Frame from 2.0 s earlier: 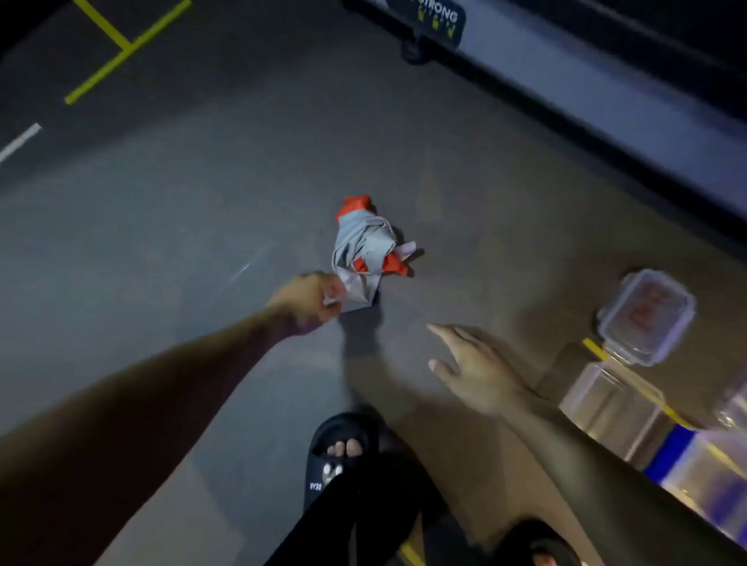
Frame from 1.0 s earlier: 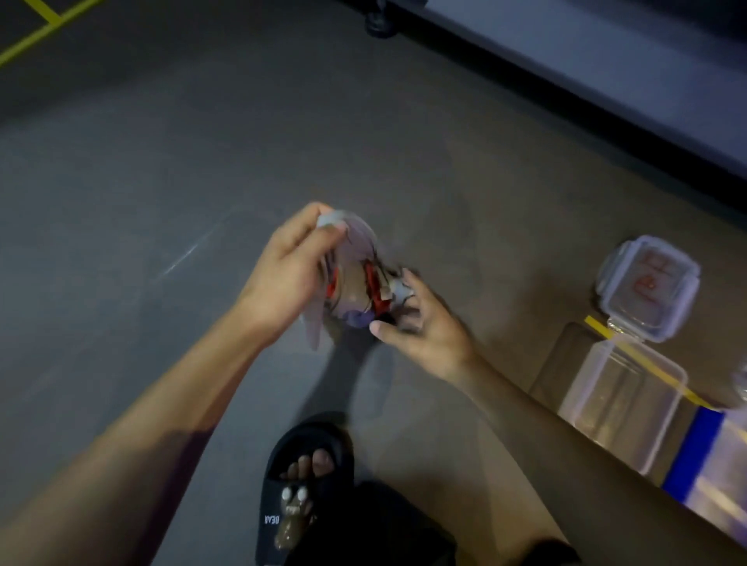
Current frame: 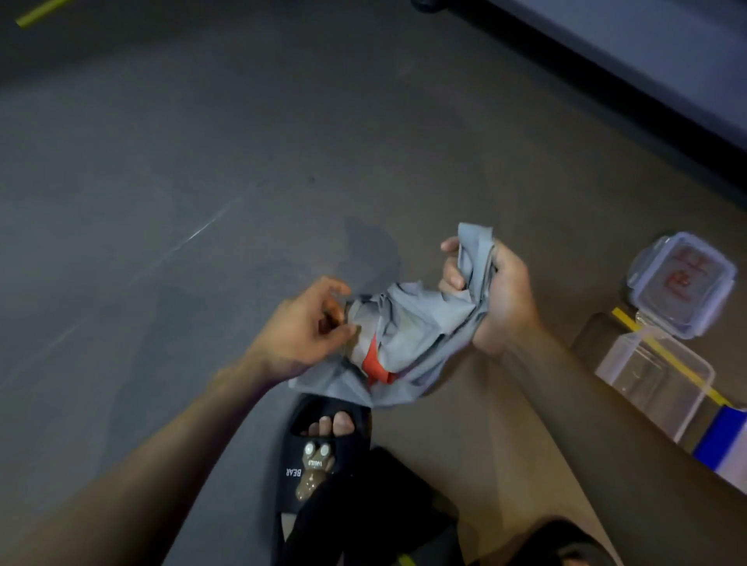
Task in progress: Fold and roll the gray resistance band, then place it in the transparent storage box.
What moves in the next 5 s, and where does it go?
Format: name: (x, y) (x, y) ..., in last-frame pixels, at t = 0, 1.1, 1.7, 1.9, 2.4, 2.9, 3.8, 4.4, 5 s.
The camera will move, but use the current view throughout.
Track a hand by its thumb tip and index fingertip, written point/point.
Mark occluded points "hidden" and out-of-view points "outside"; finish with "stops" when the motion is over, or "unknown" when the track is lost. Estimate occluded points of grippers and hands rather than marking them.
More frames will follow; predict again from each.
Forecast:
gray resistance band: (423, 333) (383, 352) (434, 251) (414, 173) (480, 264) (458, 339) (431, 393) (463, 310) outside
red resistance band: (375, 362) (281, 279) (304, 319) (341, 337) (335, 368) (405, 261) (366, 267) (219, 301) (219, 301)
left hand: (356, 332)/(351, 302) (312, 333)/(302, 304) (308, 199)/(311, 209) (353, 112)/(359, 89) (368, 260)/(371, 222) (371, 322)/(377, 284) (348, 270)/(350, 264) (382, 377)/(401, 310) unknown
right hand: (470, 239)/(446, 254) (419, 382)/(427, 391) (485, 237)/(459, 230) (454, 232)/(438, 220) (545, 203)/(528, 212) (487, 296)/(482, 306) (443, 406)/(464, 347) (468, 313)/(460, 294) outside/(718, 91)

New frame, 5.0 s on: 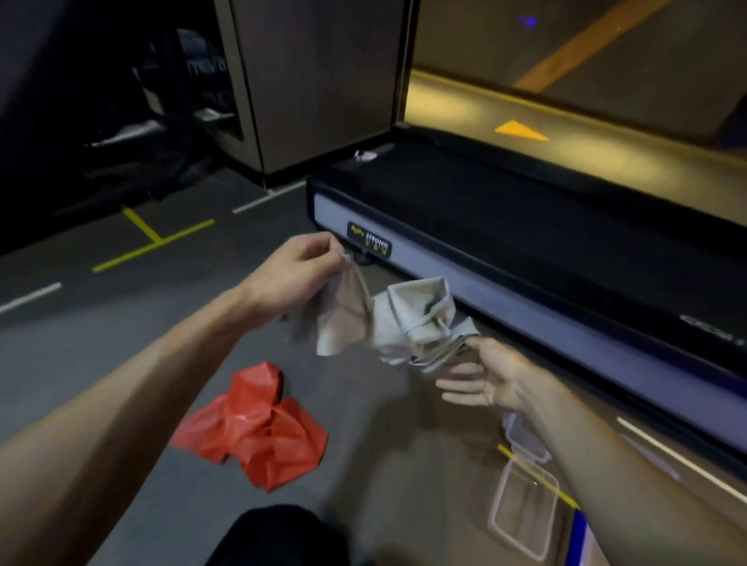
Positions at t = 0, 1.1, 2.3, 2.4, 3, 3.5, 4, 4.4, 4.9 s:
gray resistance band: (391, 317) (467, 437) (487, 371) (487, 371) (471, 411) (455, 402) (435, 376) (457, 424) (493, 358)
left hand: (345, 263)/(335, 272) (537, 323)/(509, 325) (490, 314)/(471, 334) (483, 306)/(464, 327) (530, 353)/(525, 359) (491, 291)/(490, 306) (475, 265)/(476, 276) (495, 308)/(518, 325) (516, 399)/(501, 376)
right hand: (461, 342)/(448, 355) (532, 401)/(531, 380) (544, 273)/(539, 274) (549, 269)/(538, 270) (490, 312)/(475, 296) (521, 277)/(492, 267) (484, 331)/(472, 330) (486, 374)/(458, 340) (557, 250)/(570, 248)

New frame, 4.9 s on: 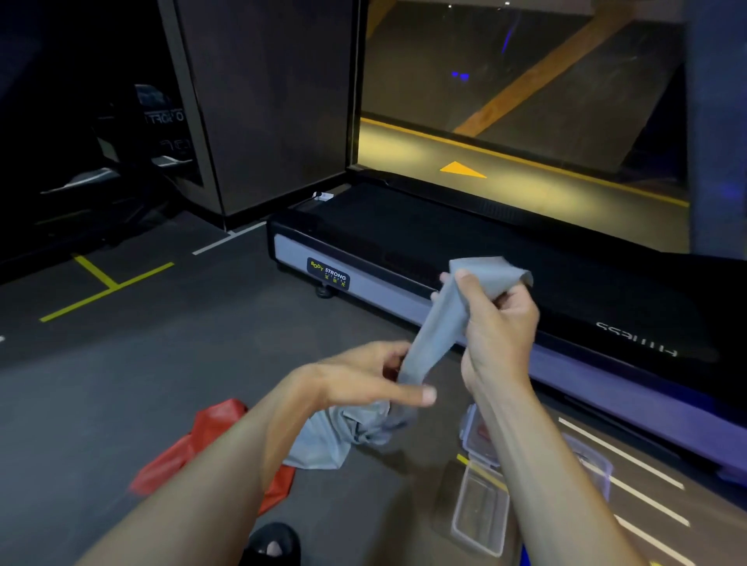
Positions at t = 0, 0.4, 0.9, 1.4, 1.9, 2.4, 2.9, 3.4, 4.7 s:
gray resistance band: (418, 362) (358, 403) (377, 380) (384, 351) (405, 417) (397, 409) (395, 409) (397, 407) (397, 384)
left hand: (435, 392)/(428, 377) (412, 331)/(400, 357) (399, 332)/(389, 365) (358, 327)/(338, 347) (422, 384)/(427, 343) (412, 350)/(418, 337) (401, 308)/(400, 327) (399, 307)/(405, 323) (399, 293)/(411, 302)
right hand: (456, 275)/(465, 272) (457, 300)/(496, 288) (419, 345)/(411, 349) (457, 349)/(457, 338) (409, 350)/(418, 338) (435, 311)/(434, 308) (430, 309)/(432, 311) (431, 308)/(437, 310) (459, 298)/(449, 298)

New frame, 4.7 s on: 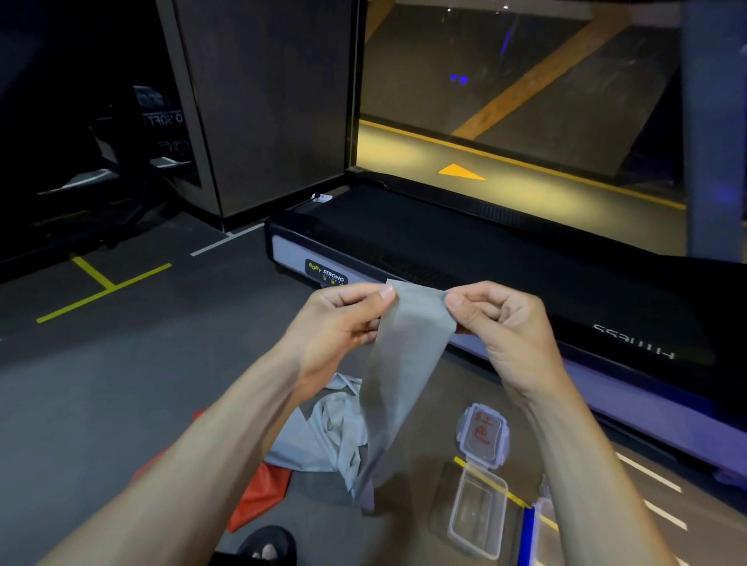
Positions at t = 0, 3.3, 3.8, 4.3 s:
gray resistance band: (391, 385) (426, 368) (426, 384) (427, 375)
left hand: (393, 294)/(406, 303) (398, 371)/(390, 381) (390, 389)/(378, 401) (384, 372)/(374, 386)

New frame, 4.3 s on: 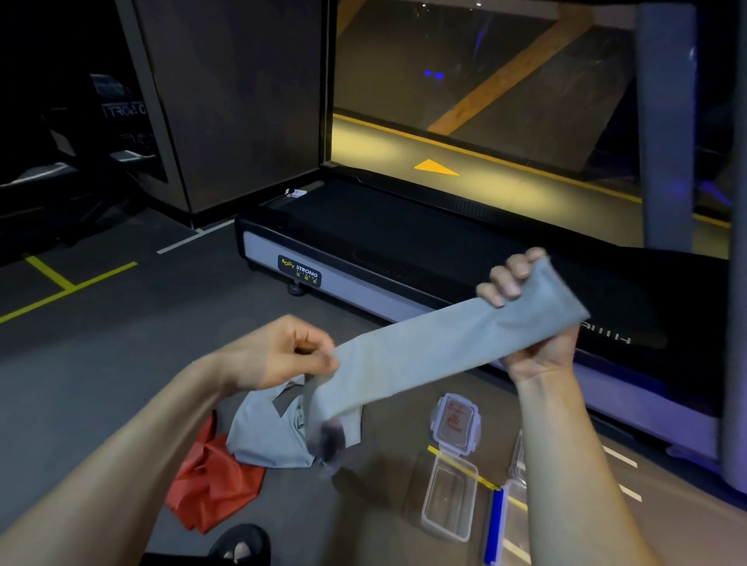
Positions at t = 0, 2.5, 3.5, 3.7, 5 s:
gray resistance band: (385, 364) (376, 376) (328, 402) (375, 379) (363, 359)
left hand: (345, 363)/(335, 377) (338, 363)/(316, 378) (359, 361)/(343, 376) (360, 412)/(326, 415) (345, 394)/(341, 388)
right hand: (519, 259)/(516, 259) (493, 274)/(492, 274) (362, 345)/(361, 347) (418, 285)/(415, 286) (478, 253)/(473, 259)

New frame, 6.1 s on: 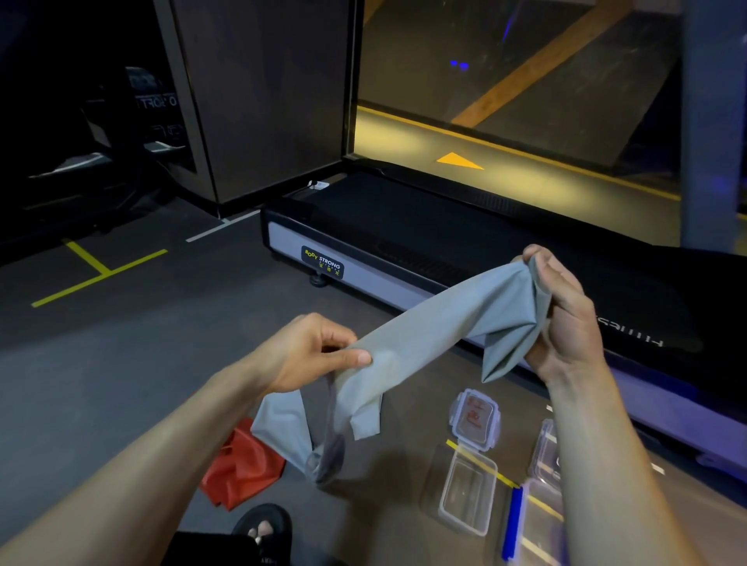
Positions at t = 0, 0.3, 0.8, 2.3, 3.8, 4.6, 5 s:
gray resistance band: (397, 352) (392, 355) (377, 364) (357, 396) (346, 365) (350, 400) (340, 398)
left hand: (372, 357)/(352, 373) (368, 356)/(356, 371) (358, 327)/(343, 346) (369, 382)/(368, 395) (350, 297)/(375, 308) (379, 336)/(368, 352) (379, 341)/(355, 360)
right hand: (531, 253)/(525, 257) (535, 262)/(529, 266) (537, 263)/(535, 268) (399, 311)/(398, 314) (430, 318)/(427, 320) (384, 321)/(379, 323) (374, 329)/(370, 330)

